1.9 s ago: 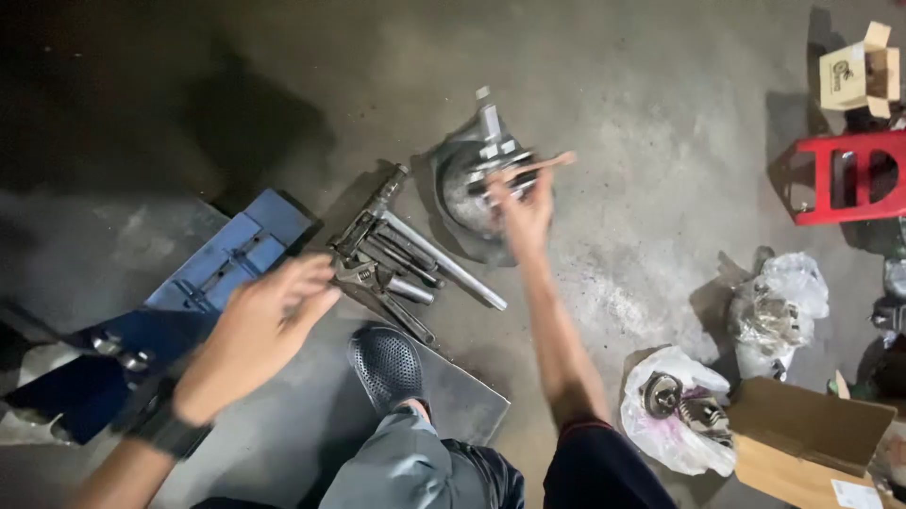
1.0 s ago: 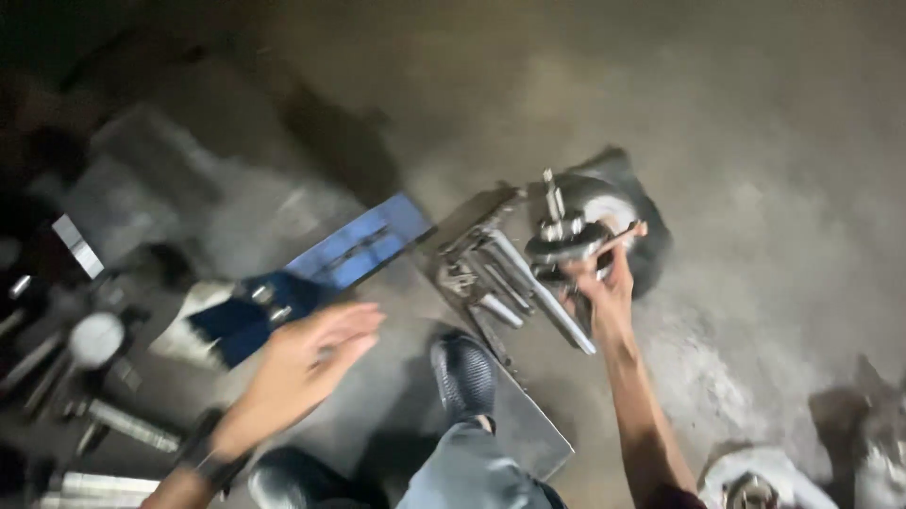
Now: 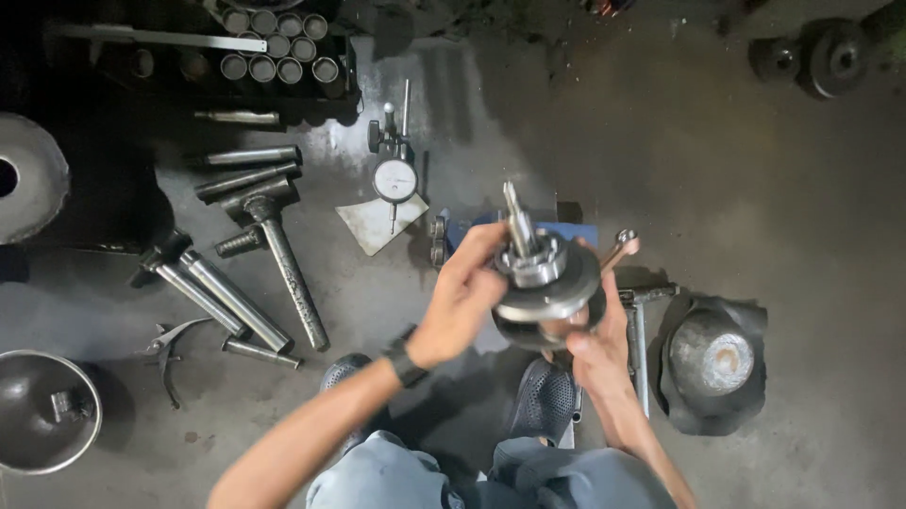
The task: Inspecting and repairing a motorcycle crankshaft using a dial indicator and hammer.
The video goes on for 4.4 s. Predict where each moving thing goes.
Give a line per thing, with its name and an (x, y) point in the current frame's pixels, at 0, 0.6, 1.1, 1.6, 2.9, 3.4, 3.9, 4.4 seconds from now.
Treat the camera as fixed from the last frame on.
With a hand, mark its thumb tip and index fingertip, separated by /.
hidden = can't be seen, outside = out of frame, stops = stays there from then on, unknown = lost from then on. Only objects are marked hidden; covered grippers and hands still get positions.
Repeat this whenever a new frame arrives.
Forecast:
steel crankshaft with connecting rod: (548, 296) (525, 291) (636, 339) (636, 334) (489, 271) (187, 409) (216, 428) (209, 427)
short steel tube: (238, 116) (238, 116) (238, 116) (238, 116) (238, 116) (238, 116) (229, 116) (183, 119)
left hand: (509, 277)/(527, 232) (418, 253)/(509, 237) (596, 404)/(632, 290) (618, 376)/(636, 293) (455, 278)/(458, 236) (121, 464)/(172, 385) outside/(197, 455) unknown
right hand: (569, 339)/(583, 245) (616, 334)/(595, 226) (754, 376)/(672, 269) (697, 346)/(655, 266) (537, 382)/(555, 243) (200, 239)/(193, 215) (257, 141)/(241, 118) (192, 142)/(191, 121)

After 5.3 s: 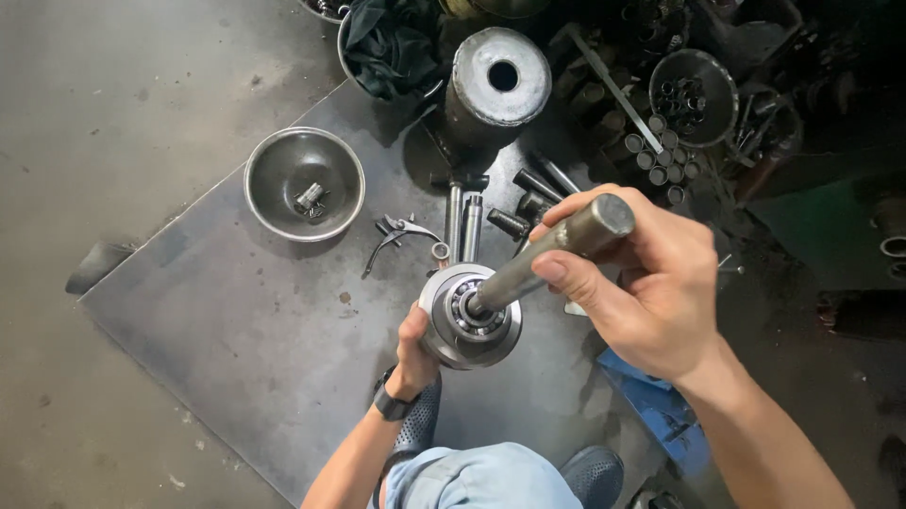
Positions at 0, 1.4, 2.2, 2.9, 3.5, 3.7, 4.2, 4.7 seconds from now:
steel crankshaft with connecting rod: (470, 315) (480, 324) (383, 340) (530, 310) outside outside (799, 454) (723, 406)
short steel tube: (549, 256) (553, 308) (573, 183) (570, 172) stops
left hand: (416, 314)/(460, 282) (427, 318)/(478, 288) (338, 339)/(373, 316) (487, 274)/(530, 279) (853, 499)/(840, 428) (766, 494)/(785, 442) (712, 434)/(726, 402) (652, 377)/(652, 378)
right hand: (533, 262)/(546, 222) (556, 325)/(569, 268) (584, 193)/(588, 182) (633, 315)/(621, 289) outside outside outside/(886, 481) (802, 416)/(783, 409)

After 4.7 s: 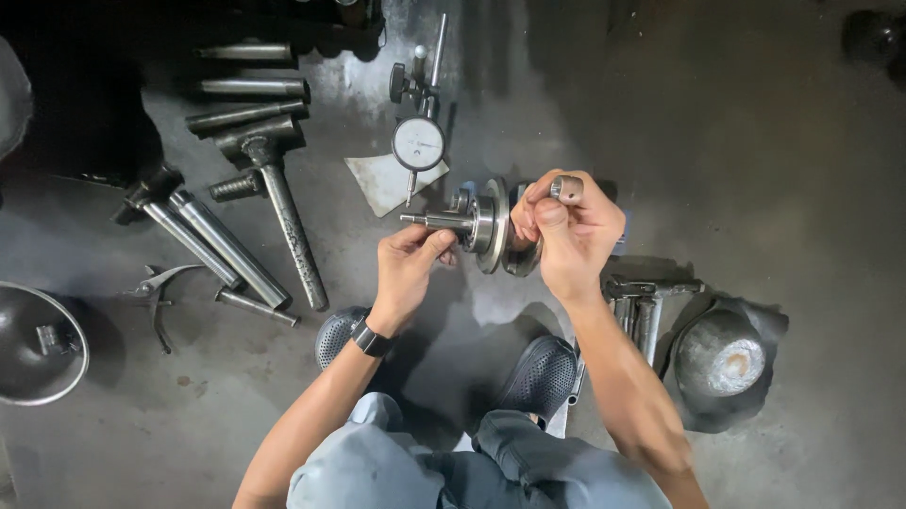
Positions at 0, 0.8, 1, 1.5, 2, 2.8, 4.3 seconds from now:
left hand: (448, 236)/(454, 233) (447, 230)/(454, 232) (444, 231)/(451, 232) (471, 251)/(446, 200) (478, 250)/(454, 200) stops
right hand: (544, 201)/(538, 198) (527, 197)/(525, 202) (522, 205)/(519, 203) (609, 208)/(605, 204) (590, 234)/(581, 244) (588, 240)/(578, 238) (587, 248)/(581, 240)

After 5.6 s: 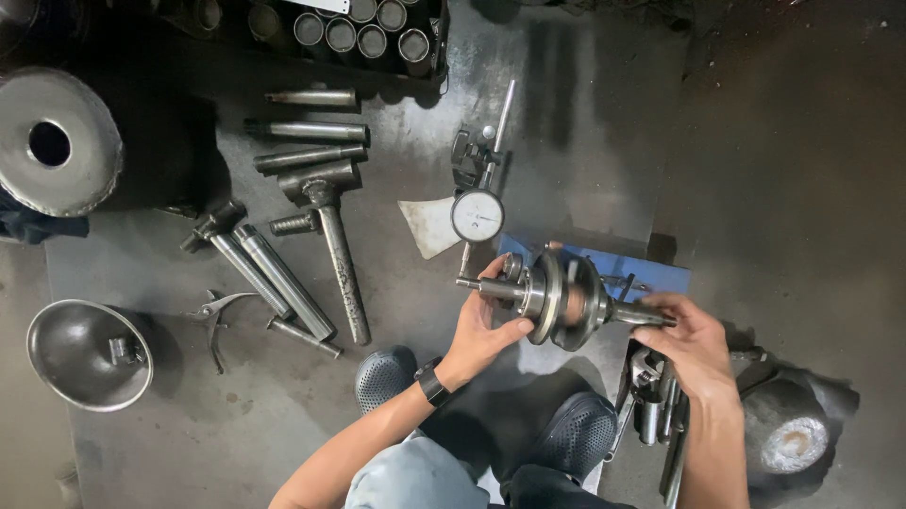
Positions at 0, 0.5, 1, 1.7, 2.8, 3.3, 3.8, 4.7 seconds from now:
left hand: (530, 326)/(504, 258) (529, 325)/(505, 256) (529, 325)/(505, 257) (528, 325)/(502, 257) (528, 323)/(504, 257) (528, 324)/(504, 257) (528, 323)/(504, 257) (495, 295)/(495, 282)
right hand: (640, 332)/(643, 303) (675, 304)/(639, 316) (650, 313)/(639, 320) (654, 309)/(635, 317) (650, 313)/(638, 312) (640, 331)/(646, 301) (671, 300)/(638, 310) (617, 266)/(608, 241)

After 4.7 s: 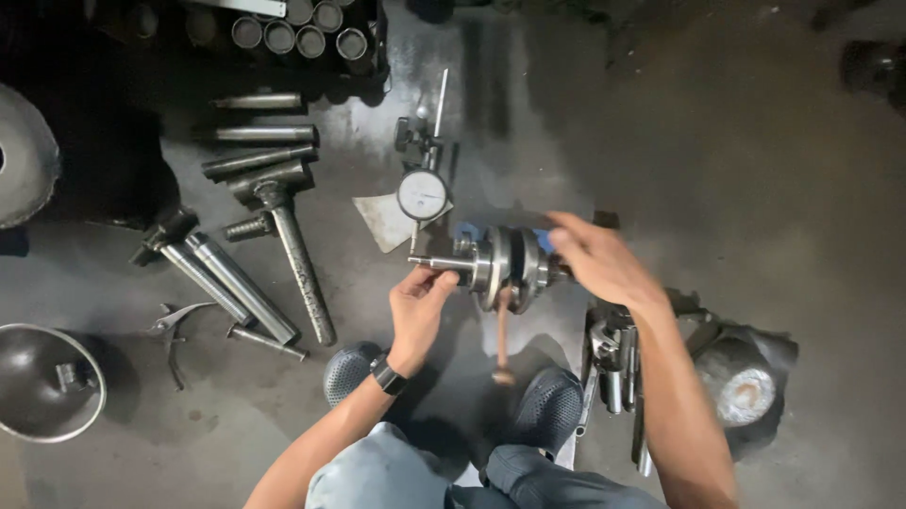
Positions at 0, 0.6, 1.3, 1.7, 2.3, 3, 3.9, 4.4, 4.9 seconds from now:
steel crankshaft with connecting rod: (510, 269) (596, 331) (628, 284) (88, 339) outside outside (64, 346) (144, 355) (308, 342)
large hammer with steel handle: (290, 238) (290, 238) (290, 238) (307, 243) (327, 249) outside (245, 216) (233, 248) (258, 250)
left hand: (453, 276)/(452, 264) (549, 337)/(549, 305) (503, 330)/(517, 392) outside/(37, 363) outside outside (14, 378)/(56, 367) (89, 384)/(128, 389) (225, 388)/(293, 405)
right hand: (560, 233)/(551, 213) (653, 354)/(610, 261) (717, 309)/(655, 254) (158, 264)/(153, 253) (309, 256)/(322, 252) outside (196, 231)/(215, 223) (184, 216)/(169, 187) (384, 368)/(373, 326)

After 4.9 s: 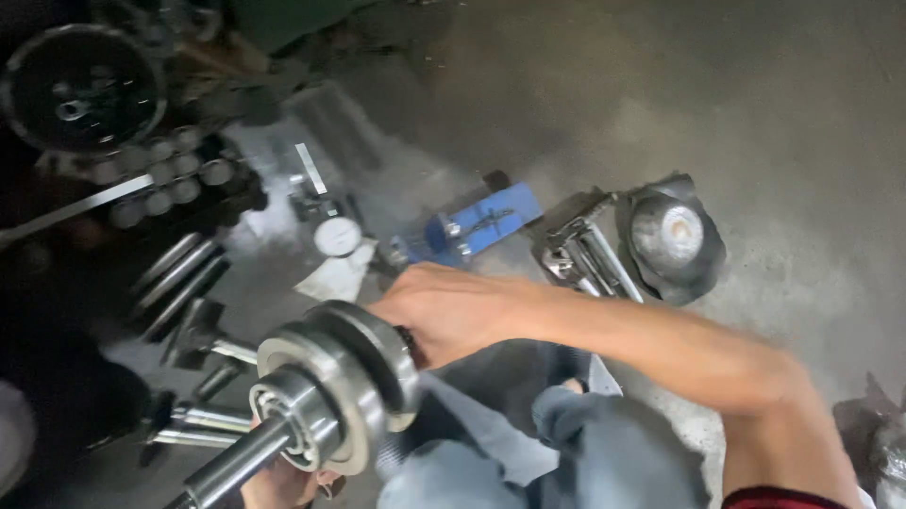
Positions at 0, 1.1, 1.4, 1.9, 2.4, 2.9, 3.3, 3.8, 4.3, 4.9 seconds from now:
steel crankshaft with connecting rod: (337, 389) (493, 252) (470, 260) (464, 257) (455, 261) (459, 266) stops
left hand: (296, 469)/(359, 454) (447, 296)/(439, 281) (434, 297)/(425, 278) (428, 291)/(426, 279) (420, 292)/(421, 281) (443, 295)/(399, 271) (452, 296)/(407, 272) stops
right hand: (404, 364)/(376, 342) (538, 258)/(516, 224) (523, 255)/(497, 222) (505, 248)/(482, 224) (502, 256)/(476, 227) (520, 216)/(524, 242) (519, 227)/(518, 238) (528, 244)/(511, 229) stops

